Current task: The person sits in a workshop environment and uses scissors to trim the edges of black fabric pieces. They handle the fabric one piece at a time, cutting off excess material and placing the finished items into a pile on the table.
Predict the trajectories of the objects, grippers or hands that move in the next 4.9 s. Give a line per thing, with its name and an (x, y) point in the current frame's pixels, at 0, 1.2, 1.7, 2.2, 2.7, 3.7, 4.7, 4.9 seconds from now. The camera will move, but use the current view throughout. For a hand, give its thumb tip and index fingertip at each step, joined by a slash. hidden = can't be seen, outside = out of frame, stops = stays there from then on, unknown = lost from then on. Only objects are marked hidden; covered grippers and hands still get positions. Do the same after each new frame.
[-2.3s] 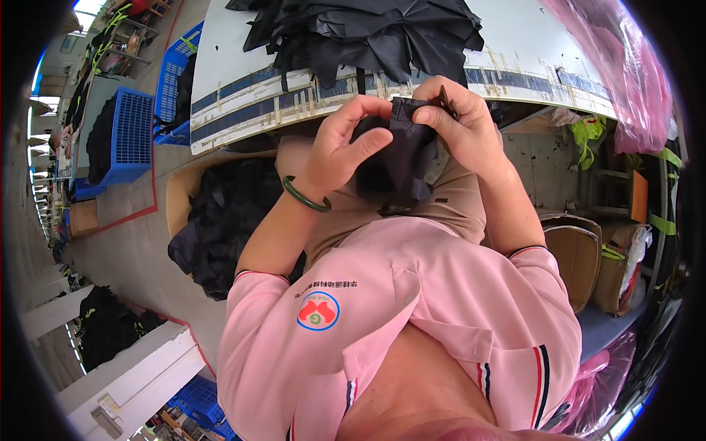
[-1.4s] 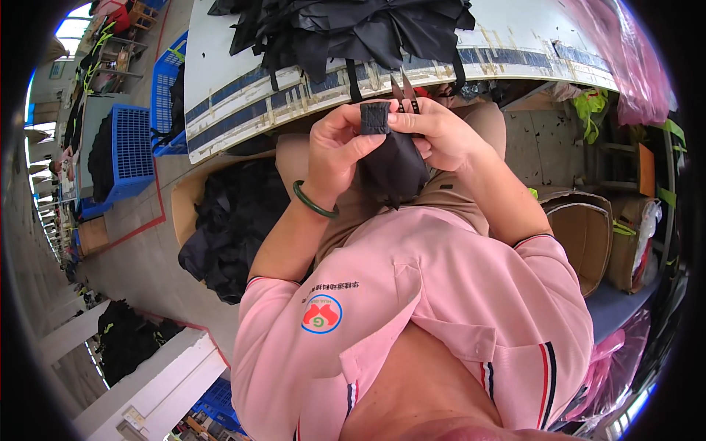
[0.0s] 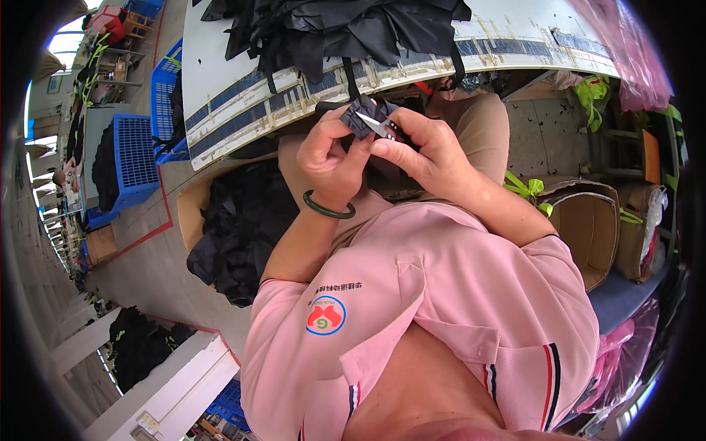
metal thread snips: (383, 129) (408, 140) (405, 141) (415, 144) (413, 170) (416, 177) (412, 135) (411, 138)
black fabric piece: (364, 119) (384, 165) (387, 169) (382, 170) (366, 196) (368, 204) (396, 164) (396, 167)
left hand: (372, 133)/(361, 125) (375, 158)/(377, 141) (383, 164)/(387, 148) (381, 168)/(388, 155) (371, 183)/(383, 179) (380, 194)/(392, 190) (386, 143)/(390, 126) (389, 143)/(393, 126)
right hand: (373, 149)/(394, 142) (405, 163)/(423, 148) (404, 165)/(426, 152) (415, 166)/(432, 157) (419, 194)/(432, 172) (421, 200)/(431, 179) (410, 160)/(430, 144) (407, 161)/(432, 147)

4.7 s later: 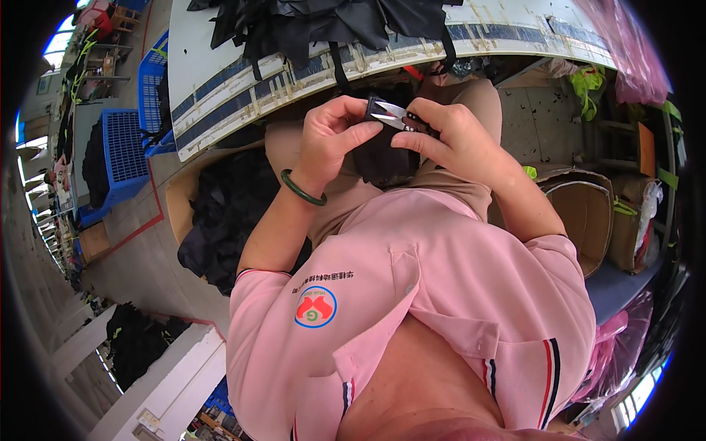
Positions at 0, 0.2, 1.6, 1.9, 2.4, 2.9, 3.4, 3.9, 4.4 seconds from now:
metal thread snips: (399, 119) (398, 122) outside (349, 6) (513, 73) (431, 94) (430, 86) (421, 89) (429, 93)
black fabric piece: hidden hidden outside (306, 20) (410, 120) (358, 105) (329, 94) (359, 116) (361, 130)
left hand: (372, 127)/(376, 110) (375, 127)/(379, 110) (278, 247)/(268, 249) (268, 144)/(253, 126) (371, 90)/(391, 80) (317, 92)/(340, 76) (262, 110)/(250, 96) (370, 122)/(355, 102) (337, 136)/(340, 122)
right hand: (397, 145)/(419, 128) (394, 146)/(420, 131) outside (356, 10)/(350, 0) (472, 60)/(467, 60) (407, 102)/(409, 107) (389, 99)/(402, 88) (387, 104)/(395, 87) (397, 119)/(401, 111)

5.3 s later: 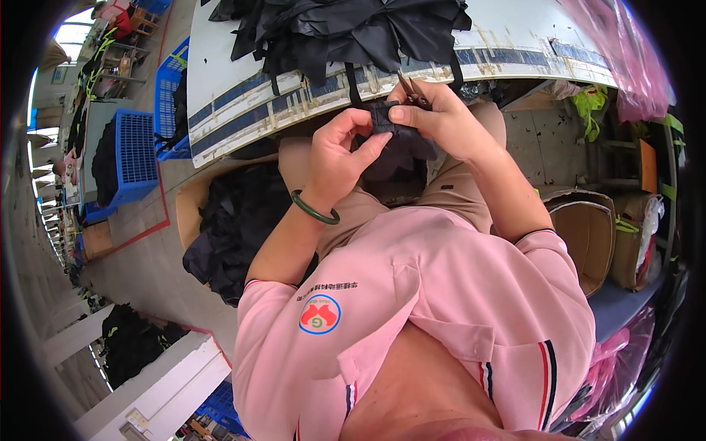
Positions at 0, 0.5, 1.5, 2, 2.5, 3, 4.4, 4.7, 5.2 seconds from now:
metal thread snips: (413, 95) (415, 98) (391, 132) (390, 132) (395, 133) (409, 133) (418, 170) (410, 175) (409, 180)
black fabric piece: (394, 143) (396, 149) (381, 116) (381, 118) (383, 123) (390, 151) (374, 200) (374, 206) (375, 211)
left hand: (386, 140)/(382, 125) (378, 133)/(377, 118) (366, 129)/(361, 119) (377, 134)/(368, 127) (381, 139)/(373, 131) (381, 149)/(378, 137) (370, 184)/(380, 178) (369, 188)/(384, 185) (379, 197)/(390, 191)
right hand: (391, 115)/(397, 114) (394, 117)/(392, 121) (387, 151)/(398, 164) (380, 153)/(401, 147) (387, 150)/(405, 150) (405, 151)/(418, 157) (421, 196)/(433, 172) (415, 199)/(428, 176) (415, 201)/(431, 180)

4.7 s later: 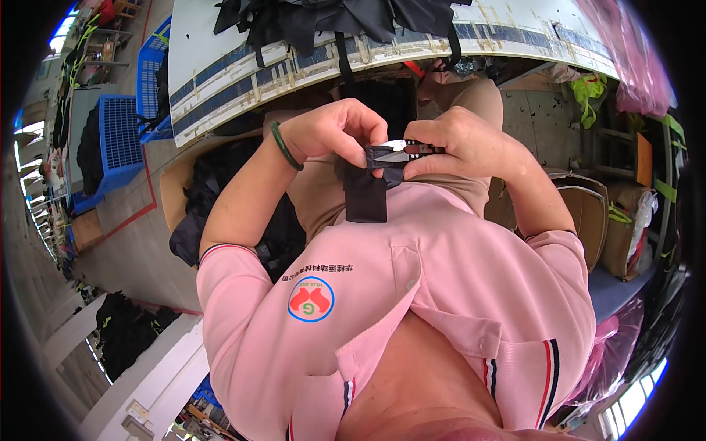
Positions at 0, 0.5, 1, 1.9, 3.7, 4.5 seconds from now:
metal thread snips: (405, 150) (403, 155) (411, 117) (406, 106) outside (350, 67)
black fabric piece: (365, 183) (367, 188) (382, 135) (384, 132) hidden hidden
left hand: (360, 164)/(376, 160) (371, 173)/(383, 167) (374, 117)/(380, 105) (376, 111)/(378, 94) (279, 258)/(271, 260) (350, 6)/outside
right hand: (411, 177)/(425, 151) (411, 178)/(428, 156) (406, 138)/(428, 124) (402, 133)/(419, 118) outside (367, 71)/(348, 52)

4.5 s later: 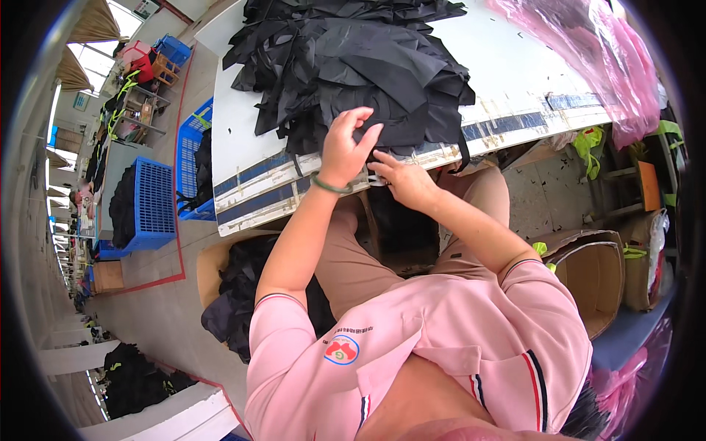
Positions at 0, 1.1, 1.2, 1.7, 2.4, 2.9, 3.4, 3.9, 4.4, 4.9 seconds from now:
metal thread snips: (378, 180) (419, 154) (421, 157) (421, 178) (452, 189) (444, 209) (424, 225) (429, 231) (433, 200) (426, 190)
black fabric piece: (370, 116) (357, 185) (357, 196) (360, 216) (366, 209) (387, 231) (386, 248) (387, 271) (407, 245) (402, 237)
left hand: (376, 129)/(365, 114) (337, 190)/(333, 180) (332, 192)/(335, 177) (299, 227)/(332, 198) (308, 213)/(307, 211) (406, 239)/(393, 215) (400, 246)/(391, 233) (393, 237)/(403, 219) (406, 235)/(395, 218) (395, 226)/(388, 214)
right hand: (392, 183)/(376, 166) (402, 152)/(399, 155) (392, 162)/(394, 152) (388, 206)/(401, 200) (418, 203)/(430, 205) (408, 227)/(419, 223) (410, 232)/(409, 210) (407, 263)/(409, 254) (407, 217)/(411, 209) (401, 207)/(402, 202)

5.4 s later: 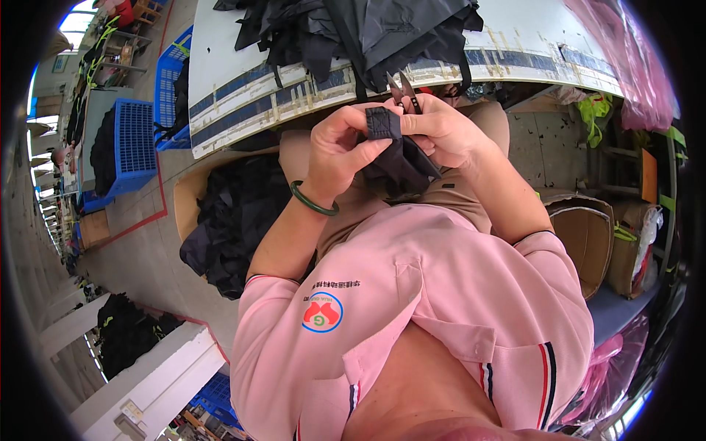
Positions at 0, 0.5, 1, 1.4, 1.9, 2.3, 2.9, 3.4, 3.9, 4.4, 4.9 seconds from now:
metal thread snips: (405, 96) (400, 123) (388, 128) (387, 128) (384, 124) (390, 126) (396, 124) (410, 129) (411, 136) (419, 137) (422, 160)
black fabric piece: (397, 152) (366, 113) (366, 115) (363, 112) (370, 119) (372, 120) (376, 124) (388, 148) (389, 155) (387, 158) (377, 188)
left hand: (388, 139)/(378, 133) (361, 121)/(351, 116) (373, 128)/(362, 123) (368, 125)/(357, 122) (377, 128)/(366, 124) (379, 133)/(367, 126) (383, 138)/(372, 130) (378, 149)/(375, 138) (382, 157)/(380, 145) (380, 164)/(378, 154) (366, 183)/(376, 174)
right hand: (390, 118)/(382, 120) (397, 140)/(398, 142) (376, 148)/(392, 147) (374, 151)/(392, 148) (375, 148)/(396, 142) (379, 144)/(394, 142) (386, 141)/(400, 147) (409, 153)/(425, 144) (408, 163)/(428, 138) (418, 162)/(432, 149) (423, 190)/(435, 165)

